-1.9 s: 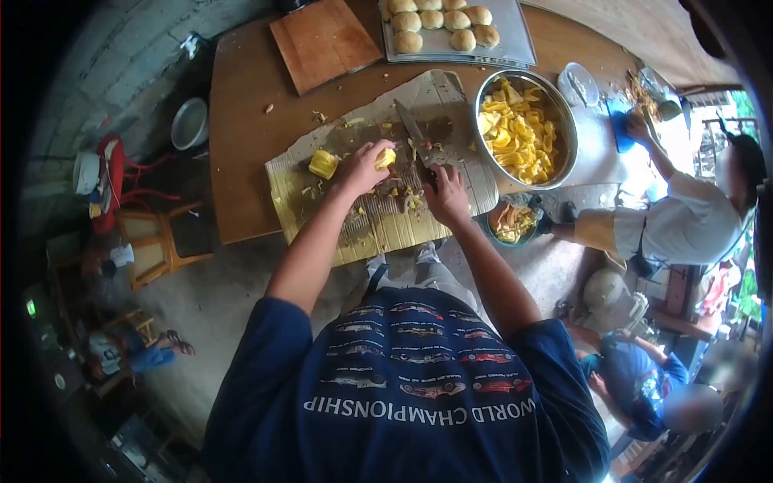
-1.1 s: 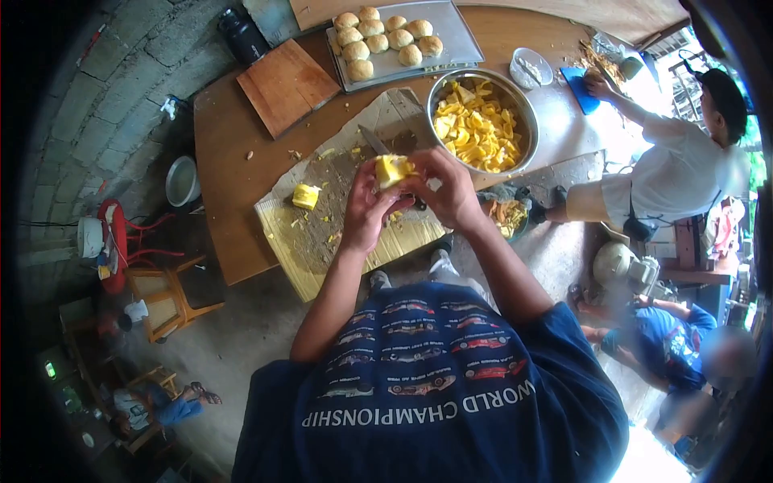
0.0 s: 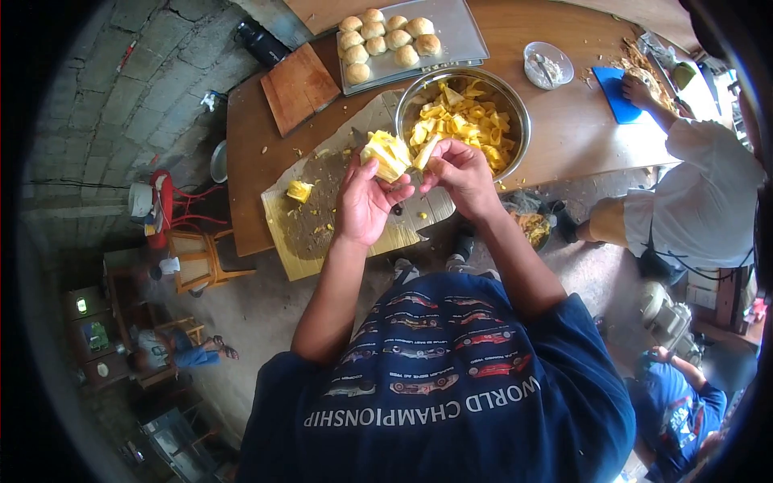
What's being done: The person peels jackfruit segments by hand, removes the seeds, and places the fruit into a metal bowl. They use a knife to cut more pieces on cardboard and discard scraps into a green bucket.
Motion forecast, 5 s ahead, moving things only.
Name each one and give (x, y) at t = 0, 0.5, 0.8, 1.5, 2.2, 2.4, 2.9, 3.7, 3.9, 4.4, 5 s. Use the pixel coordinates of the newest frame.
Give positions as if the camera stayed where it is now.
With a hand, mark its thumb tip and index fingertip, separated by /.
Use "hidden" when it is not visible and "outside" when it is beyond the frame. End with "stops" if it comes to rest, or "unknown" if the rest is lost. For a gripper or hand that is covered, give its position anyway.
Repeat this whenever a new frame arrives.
yellow jackfruit chunk: (386, 156) (392, 147) (383, 152) (377, 157) (388, 162) (390, 162) (374, 171) (335, 190) (331, 190) (332, 194) (330, 198)
thin jackfruit strip: (426, 152) (433, 151) (414, 158) (418, 164) (419, 146) (414, 152) (393, 157) (332, 168) (331, 164) (330, 166) (335, 172)
left hand: (369, 163)/(378, 146) (393, 159)/(382, 132) (368, 158)/(372, 139) (393, 155)/(381, 140) (410, 157)/(405, 147) (409, 158)/(407, 145) (386, 158)/(385, 153) (337, 167)/(348, 169) (341, 174)/(345, 170) (343, 178)/(343, 174) (337, 181)/(339, 175)
right hand: (432, 161)/(430, 159) (427, 164)/(423, 151) (429, 161)/(427, 149) (427, 156)/(419, 148) (429, 140)/(422, 141) (428, 136)/(419, 148) (398, 140)/(396, 154) (354, 180)/(347, 163) (351, 173)/(347, 162) (352, 178)/(343, 169) (357, 187)/(358, 177)

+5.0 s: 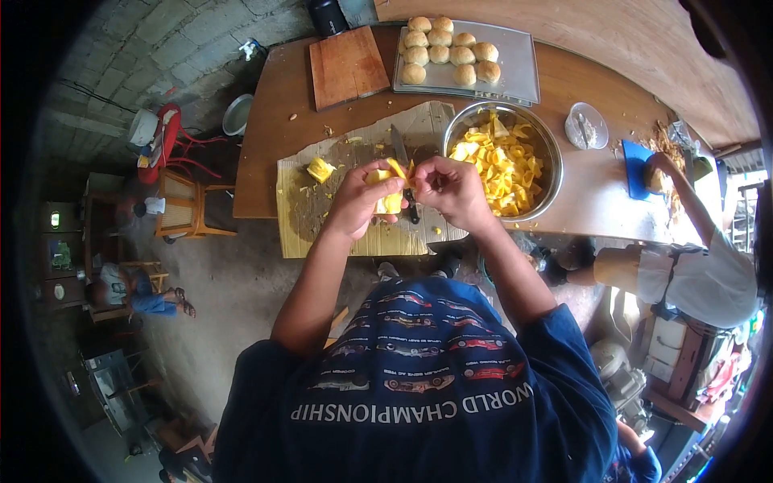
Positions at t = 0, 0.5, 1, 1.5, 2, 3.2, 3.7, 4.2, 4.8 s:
yellow jackfruit chunk: (386, 194) (392, 199) (393, 203) (387, 211) (389, 215) (383, 216) (380, 219) stops
thin jackfruit strip: (399, 170) (420, 173) (415, 177) (411, 180) (410, 185) (405, 187) (397, 196) (392, 194) (387, 201)
left hand: (400, 181)/(401, 175) (408, 187)/(409, 179) (412, 192)/(414, 180) (398, 191)/(405, 182) (403, 196)/(407, 188) (402, 205)/(405, 191) (397, 205)/(403, 197) (396, 199)/(400, 198) (396, 204)/(393, 202)
right hand: (415, 192)/(419, 183) (419, 189)/(423, 184) (417, 196)/(421, 192) (437, 189)/(427, 182) (420, 203)/(421, 194) (412, 206)/(413, 197) (408, 207)/(413, 201) (410, 198)/(411, 194) (406, 210)/(409, 200)

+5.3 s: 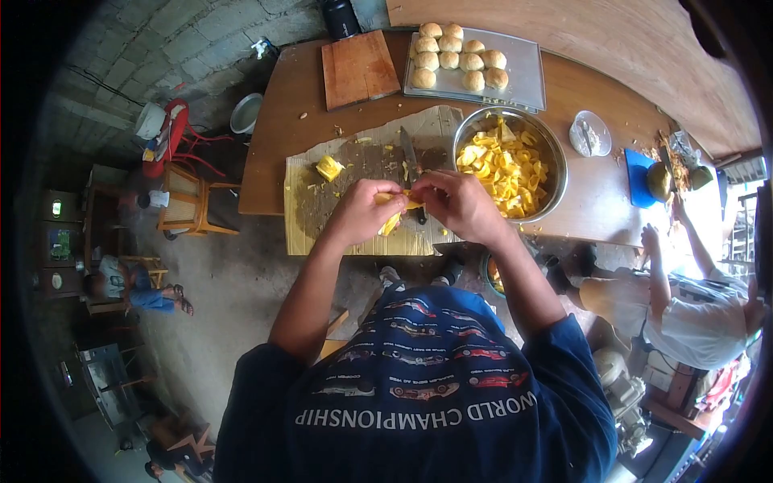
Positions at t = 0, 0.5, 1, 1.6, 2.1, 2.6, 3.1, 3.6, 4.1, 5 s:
yellow jackfruit chunk: (389, 217) (391, 222) (389, 221) (390, 221) (380, 207) (391, 216) (416, 220) (442, 221) (462, 228) (469, 209)
thin jackfruit strip: (405, 198) (397, 202) (403, 204) (389, 198) (392, 189) (405, 200) (429, 206) (456, 207) (477, 216) hidden
left hand: (404, 202)/(403, 204) (405, 207)/(403, 206) (401, 201)/(399, 204) (401, 201)/(404, 204) (384, 190)/(385, 195) (395, 197)/(400, 201) (421, 201)/(423, 207) (452, 202)/(451, 207) (474, 212)/(471, 217) (465, 204)/(476, 192)
right hand: (424, 200)/(420, 189) (413, 212)/(416, 203) (418, 201)/(411, 190) (409, 199)/(410, 190) (453, 168)/(439, 171) (552, 263)/(551, 266) (555, 270)/(554, 269) (557, 275)/(560, 269) (560, 278)/(560, 276) (550, 183)/(556, 163)

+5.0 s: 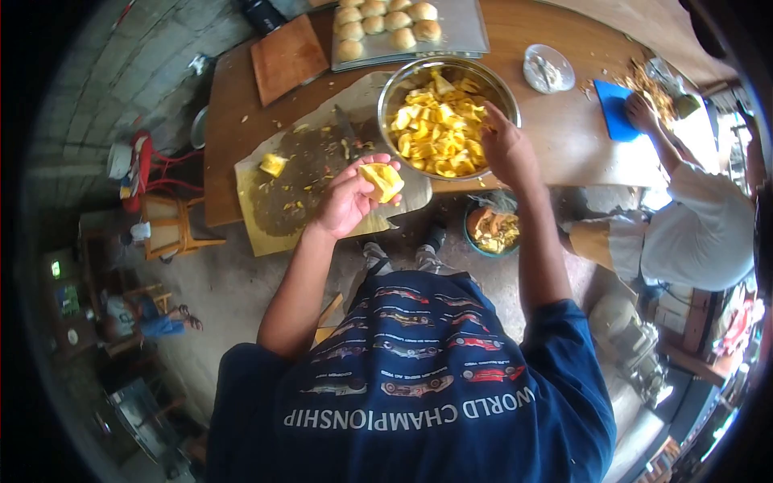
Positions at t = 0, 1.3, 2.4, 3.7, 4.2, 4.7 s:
yellow jackfruit chunk: (382, 181) (280, 174) (270, 166) (262, 163) stops
left hand: (372, 177)/(388, 160) (285, 180)/(285, 159) (274, 168)/(277, 162) (266, 166)/(264, 160) (251, 166)/(254, 158) (256, 165)/(255, 158)
right hand: (484, 130)/(488, 106) (286, 182)/(294, 161) (265, 176)/(276, 163) (271, 160)/(275, 152) (269, 147)/(271, 148) (271, 157)/(273, 151)

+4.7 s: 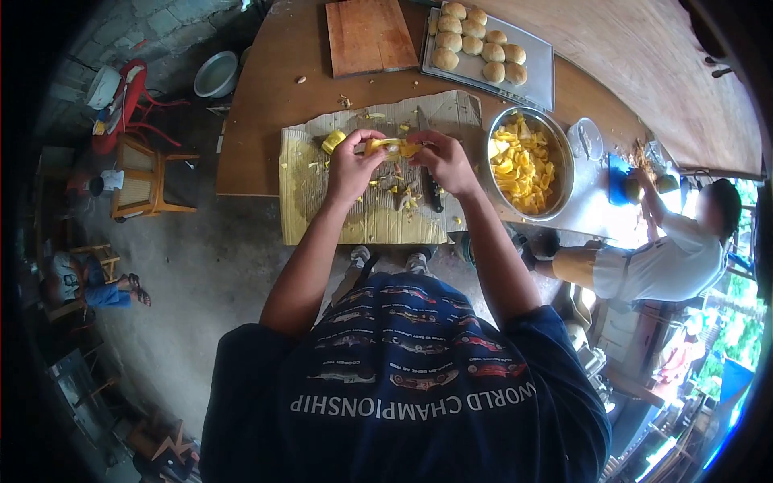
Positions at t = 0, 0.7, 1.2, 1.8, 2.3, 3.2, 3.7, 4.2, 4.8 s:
yellow jackfruit chunk: (385, 147) (395, 152) (370, 139) (406, 153) (417, 157) (427, 154) (441, 158) (412, 169) (486, 197)
left hand: (385, 150)/(383, 141) (385, 148)/(387, 141) (364, 136)/(363, 132) (407, 166)/(406, 138) (418, 168)/(409, 142) (435, 168)/(429, 138) (431, 163)/(430, 145) (406, 172)/(407, 164) (484, 202)/(481, 184)
right hand: (415, 150)/(410, 142) (424, 148)/(422, 146) (470, 154)/(466, 148) (496, 169)/(501, 146) (440, 163)/(441, 154) (446, 159)/(451, 157) (470, 161)/(472, 164) (565, 252)/(560, 249) (553, 251)/(550, 247)

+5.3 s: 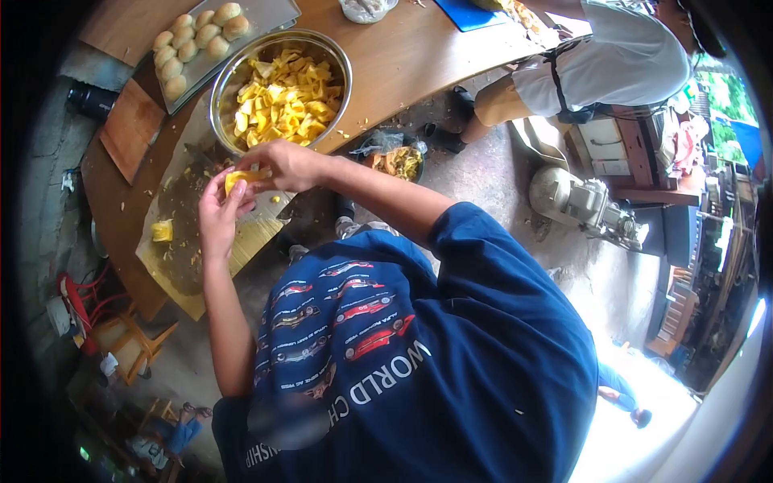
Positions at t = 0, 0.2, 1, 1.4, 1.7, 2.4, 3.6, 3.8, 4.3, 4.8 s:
yellow jackfruit chunk: (240, 181) (234, 173) (209, 178) (207, 178) (201, 182) (197, 183) (150, 222) (182, 219) (212, 186) (211, 197)
small jackfruit segment: hidden hidden hidden hidden hidden (212, 166) (260, 117) (264, 118) (229, 150) (220, 165)
left hand: (240, 183)/(235, 168) (240, 182)/(231, 160) (213, 187)/(206, 162) (211, 191)/(205, 165) (207, 193)/(203, 167) (202, 185)/(197, 176) (148, 215)/(141, 212) (185, 203)/(182, 204) (217, 176)/(211, 167) (216, 183)/(213, 177)
right hand: (250, 196)/(240, 172) (247, 179)/(247, 166) (224, 189)/(220, 165) (218, 193)/(210, 169) (215, 188)/(207, 169) (206, 193)/(204, 172) (268, 110)/(268, 103) (269, 108)/(266, 103) (233, 138)/(233, 133) (222, 167)/(221, 152)

